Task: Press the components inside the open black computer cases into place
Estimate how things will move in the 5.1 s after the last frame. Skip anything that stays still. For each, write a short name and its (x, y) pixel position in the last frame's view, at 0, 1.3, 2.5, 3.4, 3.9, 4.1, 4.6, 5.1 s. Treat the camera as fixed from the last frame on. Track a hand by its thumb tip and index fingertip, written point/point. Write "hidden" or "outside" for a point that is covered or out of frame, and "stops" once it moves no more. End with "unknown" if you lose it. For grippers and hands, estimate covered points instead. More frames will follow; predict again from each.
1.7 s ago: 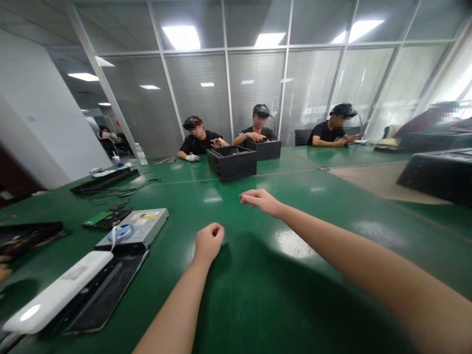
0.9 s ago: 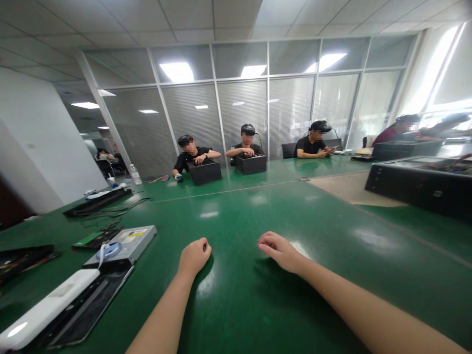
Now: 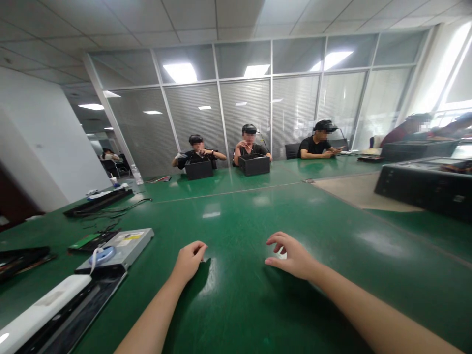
black computer case with teal fan: (255, 165) (306, 247) (335, 310) (245, 223) (215, 195) (203, 171) stops
left hand: (206, 246)/(207, 253) (205, 245)/(205, 248) (207, 246)/(208, 251) (197, 242)/(199, 245) (168, 240)/(172, 240) (174, 239)/(177, 241) (181, 236)/(186, 243) (190, 237)/(193, 245)
right hand: (268, 262)/(267, 247) (315, 285)/(289, 233) (256, 225)/(252, 222) unknown

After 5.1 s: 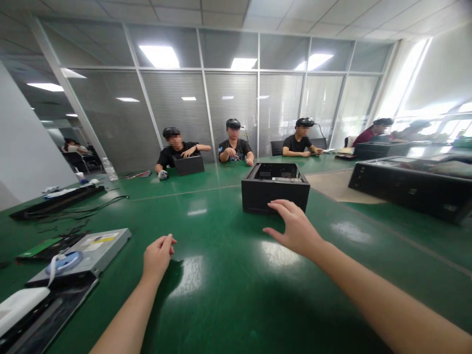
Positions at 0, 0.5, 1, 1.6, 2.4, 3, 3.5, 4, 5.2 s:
black computer case with red motherboard: (275, 189) (280, 199) (250, 288) (277, 277) (267, 280) (195, 232) (175, 174) stops
left hand: (173, 237)/(176, 245) (173, 235)/(176, 245) (175, 237)/(178, 246) (173, 235)/(178, 245) (172, 236)/(177, 245) (137, 242)/(149, 247) (146, 239)/(156, 247) (171, 237)/(175, 244) (170, 237)/(162, 231)
right hand: (267, 226)/(269, 202) (288, 204)/(283, 184) (287, 269)/(268, 244) (252, 243)/(242, 224) (247, 238)/(239, 222) (225, 244)/(195, 225) (219, 238)/(218, 223) (265, 240)/(263, 232) (264, 241)/(262, 234)

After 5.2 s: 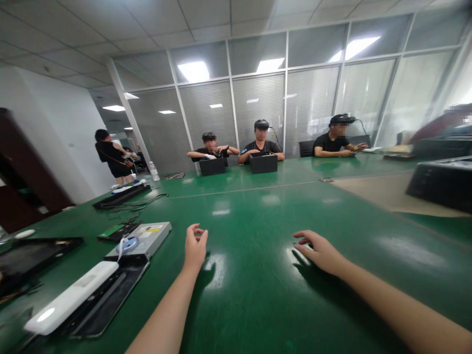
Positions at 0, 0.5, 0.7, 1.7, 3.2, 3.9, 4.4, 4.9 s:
black computer case with teal fan: (263, 163) (263, 163) (304, 190) (341, 310) hidden (217, 165) stops
left hand: (206, 232)/(199, 226) (209, 231)/(204, 227) (212, 232)/(206, 227) (210, 231)/(206, 227) (189, 233)/(188, 232) (191, 233)/(188, 229) (205, 236)/(203, 230) (208, 235)/(205, 228)
right hand: (298, 246)/(295, 238) (298, 235)/(294, 217) (296, 207)/(295, 188) (296, 256)/(291, 246) unknown

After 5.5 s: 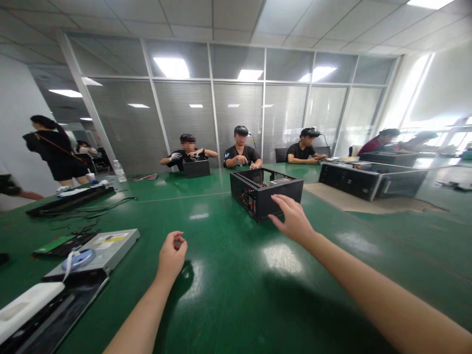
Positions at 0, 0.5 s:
left hand: (186, 242)/(183, 235) (173, 242)/(172, 237)
right hand: (273, 216)/(272, 198) (260, 202)/(262, 194)

